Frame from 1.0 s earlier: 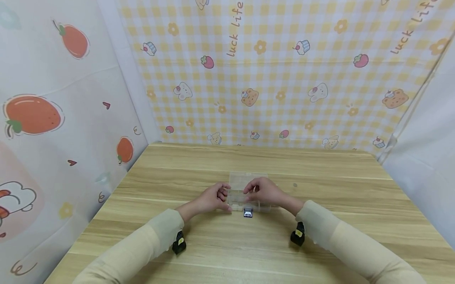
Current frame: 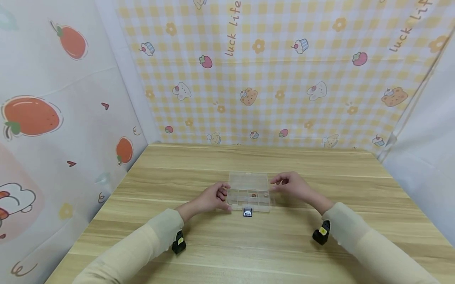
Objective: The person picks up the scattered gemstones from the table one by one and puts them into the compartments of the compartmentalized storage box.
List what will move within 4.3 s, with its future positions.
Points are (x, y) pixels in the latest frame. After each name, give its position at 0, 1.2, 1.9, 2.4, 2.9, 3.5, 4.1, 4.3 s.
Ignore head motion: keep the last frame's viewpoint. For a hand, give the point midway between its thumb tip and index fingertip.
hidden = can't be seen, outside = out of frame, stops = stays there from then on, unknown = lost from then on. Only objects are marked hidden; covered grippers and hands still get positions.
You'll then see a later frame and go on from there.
right hand: (270, 187) (292, 181) (293, 184) (293, 185) (292, 185) (292, 185) (290, 184) (289, 184)

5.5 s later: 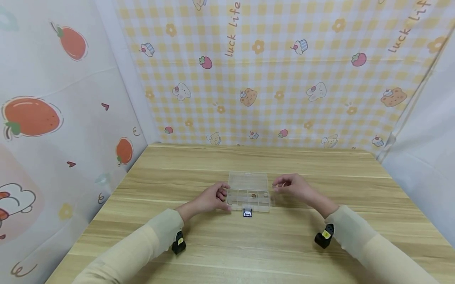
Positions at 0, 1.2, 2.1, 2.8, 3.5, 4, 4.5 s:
small clear gemstone: (274, 188) (255, 195) (254, 198) (253, 201) hidden hidden hidden
right hand: (272, 189) (254, 198) (252, 201) (252, 202) (258, 193) (270, 181) (277, 181)

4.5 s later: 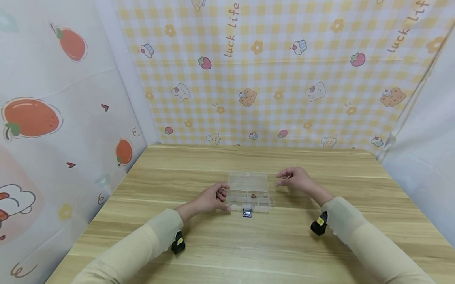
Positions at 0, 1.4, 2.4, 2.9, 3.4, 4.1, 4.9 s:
right hand: (276, 181) (274, 185) (274, 186) (274, 186) (273, 186) (274, 184) (267, 192)

